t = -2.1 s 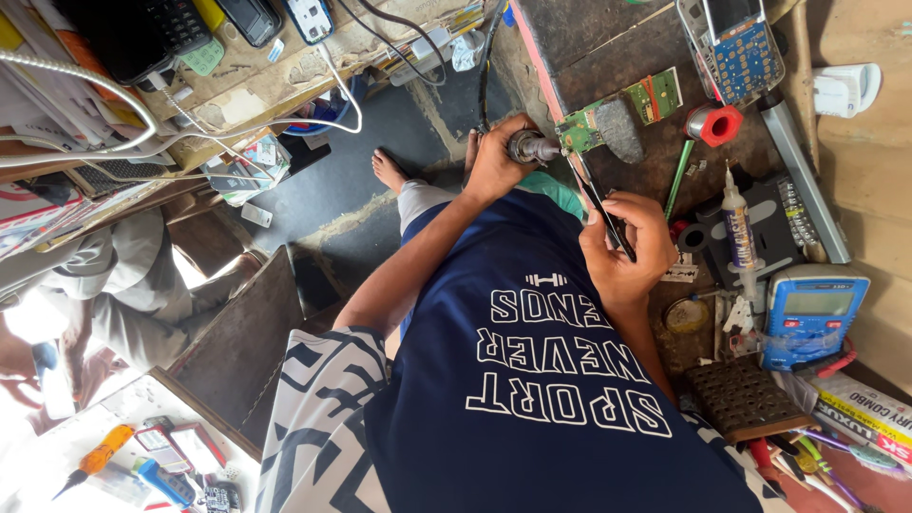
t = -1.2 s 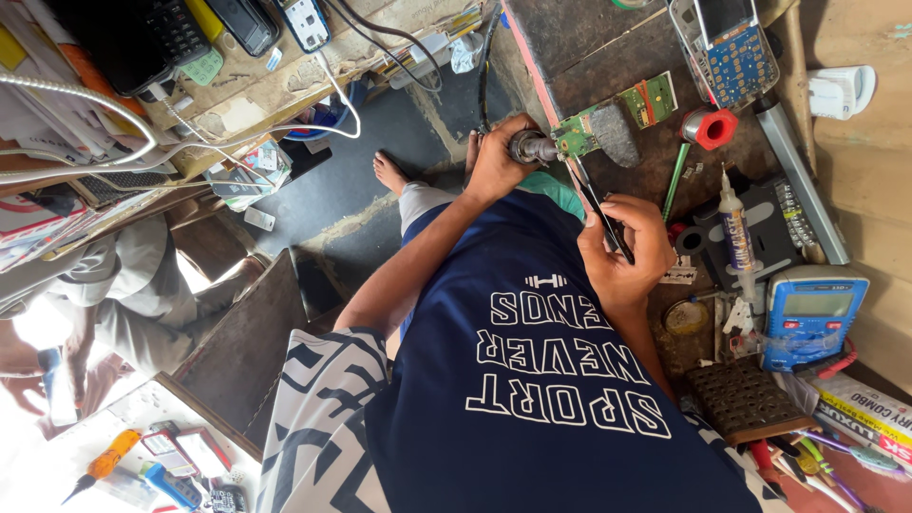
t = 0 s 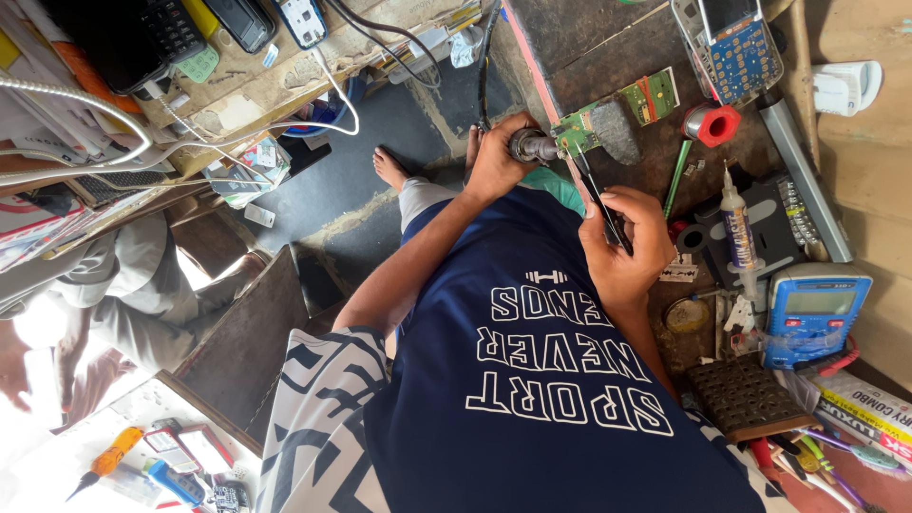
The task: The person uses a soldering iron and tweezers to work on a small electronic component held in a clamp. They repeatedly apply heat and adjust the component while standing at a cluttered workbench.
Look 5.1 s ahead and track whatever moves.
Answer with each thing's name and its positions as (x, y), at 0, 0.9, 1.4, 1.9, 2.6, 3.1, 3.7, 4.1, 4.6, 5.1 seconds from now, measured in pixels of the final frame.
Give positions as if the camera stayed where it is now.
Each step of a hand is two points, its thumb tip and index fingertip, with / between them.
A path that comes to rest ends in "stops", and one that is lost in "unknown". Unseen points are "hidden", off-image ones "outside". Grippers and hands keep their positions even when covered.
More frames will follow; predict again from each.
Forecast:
black tweezers: (601, 207) (603, 212) (603, 212) (603, 213) (602, 213) (602, 211) (661, 243) (653, 206) (621, 226) (613, 217)
right hand: (591, 204)/(609, 194) (591, 209)/(610, 198) (593, 207)/(610, 198) (592, 207)/(609, 197) (592, 207)/(609, 197) (592, 208)/(610, 196) (643, 227)/(660, 218) (630, 195)/(649, 186) (591, 207)/(614, 194) (586, 198)/(606, 191)

